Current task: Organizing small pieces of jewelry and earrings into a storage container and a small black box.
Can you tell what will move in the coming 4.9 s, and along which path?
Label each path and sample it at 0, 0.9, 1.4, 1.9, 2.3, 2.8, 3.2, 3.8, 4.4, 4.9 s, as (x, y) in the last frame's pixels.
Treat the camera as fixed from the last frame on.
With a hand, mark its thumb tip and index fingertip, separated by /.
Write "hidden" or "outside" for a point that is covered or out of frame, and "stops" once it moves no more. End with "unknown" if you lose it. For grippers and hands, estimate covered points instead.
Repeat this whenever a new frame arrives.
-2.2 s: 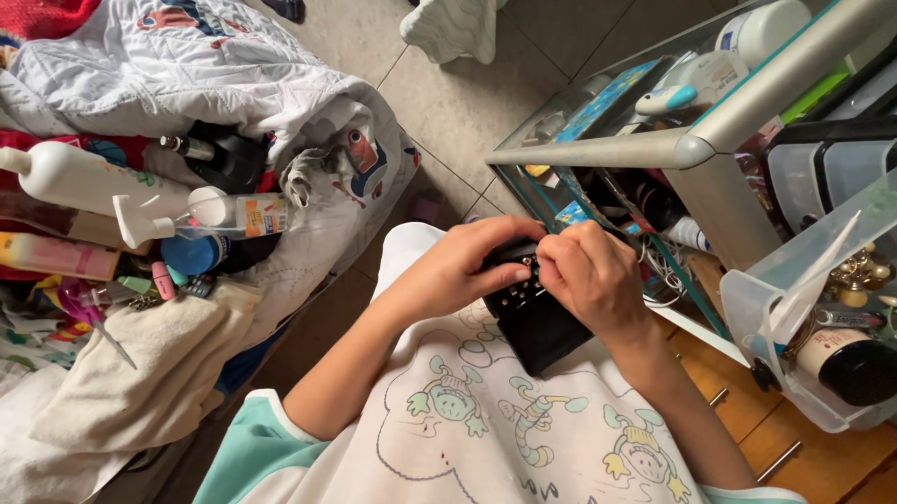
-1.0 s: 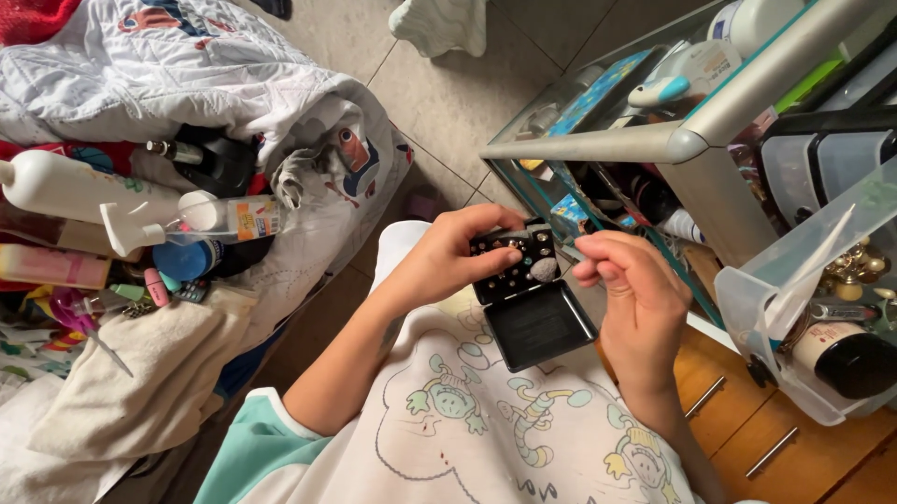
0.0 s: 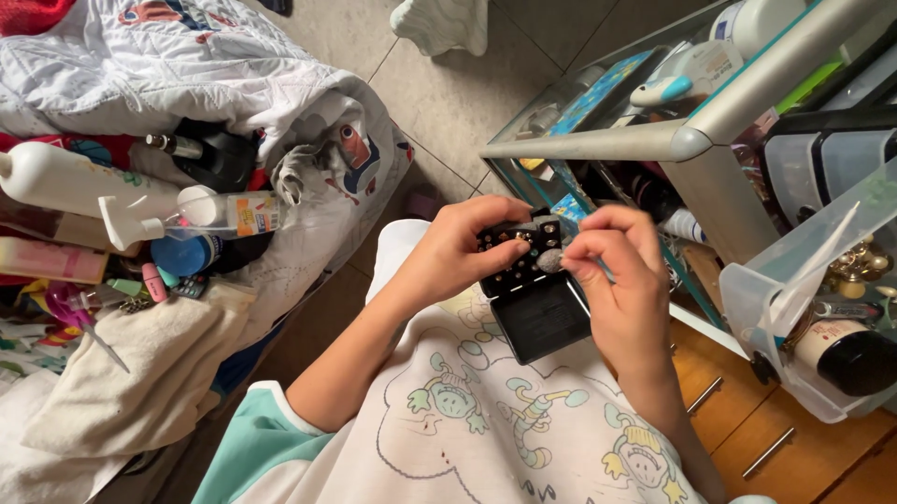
small black hinged earring box: (534, 288) (531, 285) (532, 283) (534, 284) (526, 305) (520, 316) (515, 300) (517, 296) (531, 273) (524, 281)
left hand: (521, 250)/(526, 220) (525, 253)/(530, 224) (524, 250)/(531, 223) (529, 253)/(531, 182) (527, 252)/(536, 230) (521, 258)/(530, 236) (515, 243)/(529, 234) (512, 233)/(526, 226) (498, 205)/(530, 204) (517, 267)/(522, 187)
right hand: (570, 252)/(576, 246) (546, 251)/(552, 242) (554, 236)/(563, 220) (549, 242)/(550, 203) (555, 260)/(558, 236) (557, 270)/(560, 261) (552, 259)/(556, 238) (570, 258)/(564, 228) (563, 258)/(555, 222) (560, 266)/(547, 238)

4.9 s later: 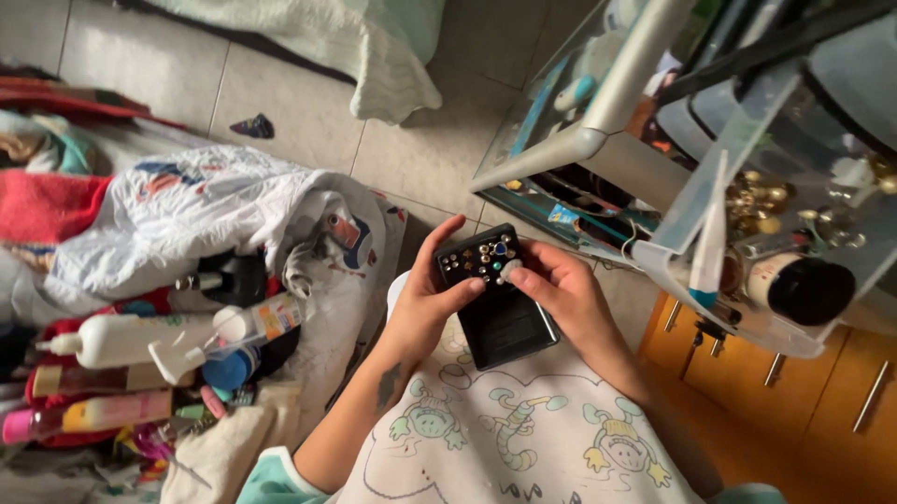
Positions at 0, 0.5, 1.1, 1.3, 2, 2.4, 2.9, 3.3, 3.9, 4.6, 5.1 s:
small black hinged earring box: (495, 297) (510, 301) (581, 327) (577, 329) (532, 322) (514, 323) (500, 322) (503, 325) (498, 321) (493, 317) (489, 320)
gray heart-shaped earring: hidden hidden hidden hidden (614, 327) (559, 285) (515, 283) (481, 282) (483, 276) (474, 279) (472, 277)
left hand: (481, 288)/(462, 217) (444, 241)/(508, 248) (538, 262)/(582, 271) (536, 266)/(582, 272) (487, 295)/(507, 254) (475, 297)/(483, 242) (478, 307)/(470, 233) (482, 305)/(475, 232) (484, 284)/(494, 243) (480, 284)/(485, 249) (478, 282)/(478, 244)
right hand: (517, 272)/(503, 251) (564, 329)/(592, 249) (868, 212)/outside (847, 220)/(893, 197) (643, 342)/(602, 314) (577, 288)/(573, 268) (487, 307)/(465, 285) (486, 293)/(487, 254) (489, 301)/(490, 265) (504, 289)/(500, 281) (497, 295)/(495, 282)

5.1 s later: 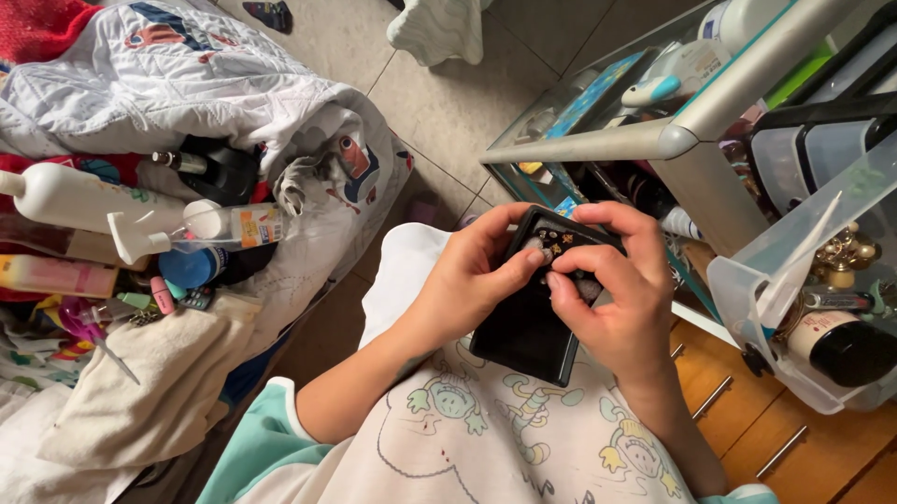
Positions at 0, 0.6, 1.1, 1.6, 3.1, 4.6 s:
small black hinged earring box: (537, 298) (546, 282) (579, 261) (570, 270) (869, 358) outside
gray heart-shaped earring: (533, 249) (517, 238) (535, 259) hidden hidden hidden
clear plastic drawer of jewelry: (830, 301) (830, 301) (830, 301) (830, 301) (830, 301) (764, 296)
left hand: (540, 256)/(549, 217) (522, 242)/(529, 196) (537, 269)/(562, 223) (538, 291)/(550, 238) (705, 297)/(730, 247) (664, 314)/(675, 231)
right hand: (556, 276)/(564, 262) (599, 277)/(625, 224) (604, 308)/(660, 216) (593, 283)/(632, 219) (812, 345)/outside (781, 318)/(806, 300)

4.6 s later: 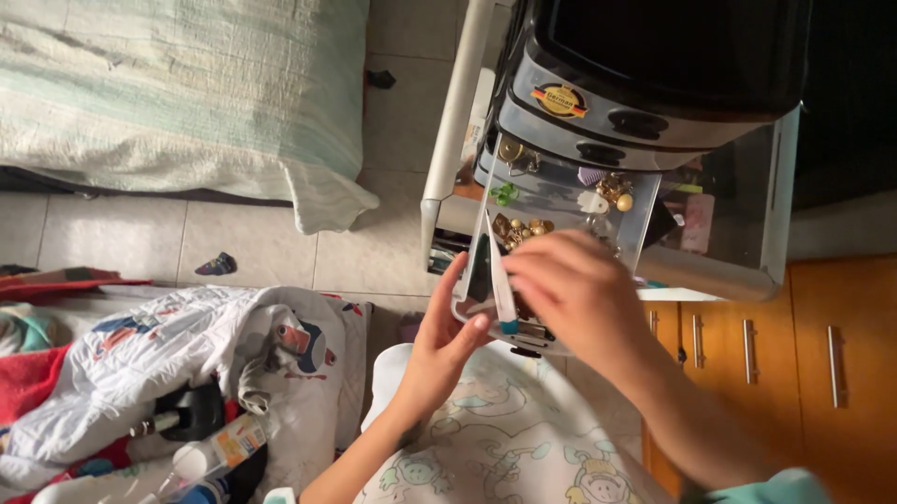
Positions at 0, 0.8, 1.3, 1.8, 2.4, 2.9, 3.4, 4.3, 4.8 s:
small black hinged earring box: (659, 223) (659, 223) (659, 223) (659, 223) (659, 223) (659, 223) (659, 223) (659, 223) (631, 225)
clear plastic drawer of jewelry: (558, 252) (568, 249) (558, 238) (555, 232) (547, 262) (447, 339) (327, 411) (434, 226) (432, 165)
black plastic drawer tower: (645, 81) (645, 81) (645, 81) (645, 81) (645, 81) (645, 81) (645, 81) (684, 74) (757, 69)
left hand: (485, 320)/(460, 257) (495, 316)/(472, 251) (478, 279)/(474, 211) (495, 165)/(497, 119) (478, 230)/(476, 168) (377, 350)/(341, 294) (244, 451)/(214, 399) (374, 222)/(361, 181) (374, 160)/(367, 120)
right hand: (522, 275)/(521, 254) (543, 254)/(549, 234) (634, 211)/(636, 164) (625, 221)/(630, 153) (616, 267)/(627, 192) (481, 295)/(470, 237) (382, 370)/(369, 332) (705, 131)/(802, 68) (599, 246)/(655, 189)

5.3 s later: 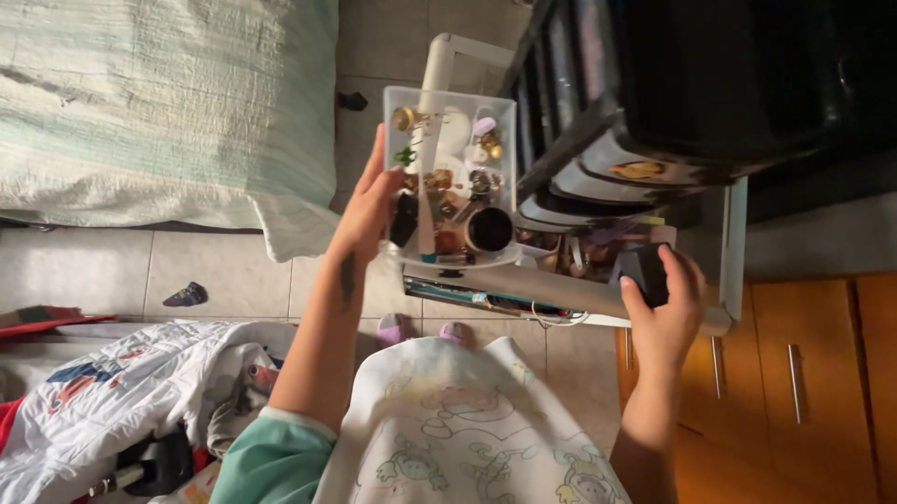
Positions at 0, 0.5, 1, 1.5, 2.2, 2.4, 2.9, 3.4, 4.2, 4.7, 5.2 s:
small black hinged earring box: (642, 274) (608, 296) (571, 273) (605, 244) stops
clear plastic drawer of jewelry: (448, 179) (497, 194) (476, 201) (497, 180) stops
white tube with teal cap: (425, 217) (425, 217) (425, 217) (425, 217) (701, 249) (688, 270) (674, 271) stops
small dark green pouch: (404, 218) (404, 218) (404, 218) (404, 218) (404, 218) (404, 218) (404, 218) (404, 218) (390, 112) (427, 72) (438, 93)
left hand: (396, 173)/(381, 128) (449, 181)/(441, 138) (420, 186)/(411, 153) (435, 236)/(430, 210) (462, 222)/(466, 192) (457, 215)/(458, 199) (446, 231)/(434, 195) (407, 230)/(402, 226) (386, 233)/(383, 214) (416, 222)/(417, 206) (462, 220)/(454, 205)
right hand: (626, 282)/(663, 250) (594, 310)/(618, 273) (564, 302)/(567, 278) (488, 211)/(491, 199) (729, 303)/(730, 302) (712, 289)/(732, 289) (689, 289)/(755, 280) (584, 277)/(603, 247) (448, 229)/(448, 222) (505, 199)/(511, 180) (514, 208)/(519, 199)

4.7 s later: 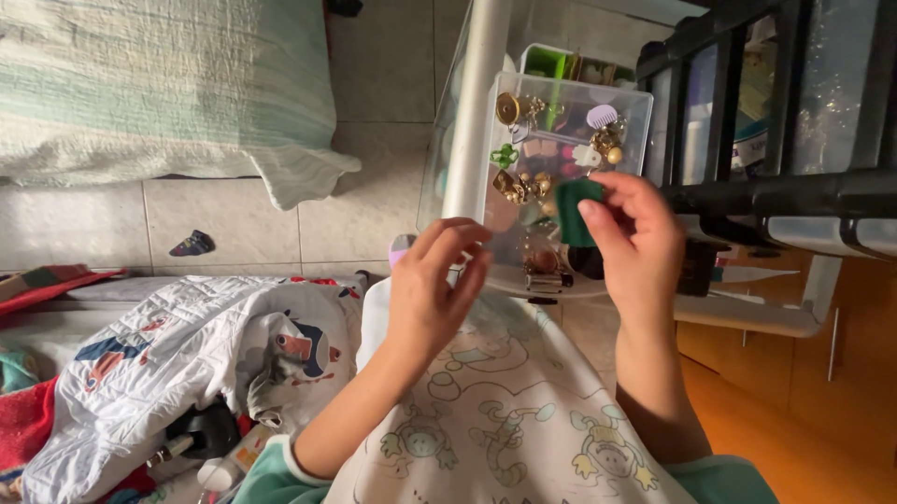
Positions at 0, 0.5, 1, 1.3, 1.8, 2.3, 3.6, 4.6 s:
small dark green pouch: (579, 211) (590, 229) (643, 236) (605, 240) (524, 218) (502, 238) (513, 246) (533, 324)
left hand: (485, 252)/(487, 235) (537, 245)/(529, 230) (561, 21)/(544, 18) (554, 51)/(543, 22) (514, 213)/(513, 201) (499, 237)/(507, 224) (499, 239)/(505, 229) (527, 327)/(540, 304)
right hand: (583, 206)/(592, 181) (595, 218)/(600, 204) (669, 228)/(679, 219) (622, 233)/(643, 219) (584, 105)/(586, 89) (596, 124)/(603, 119) (528, 262)/(547, 249) (534, 342)/(550, 322)

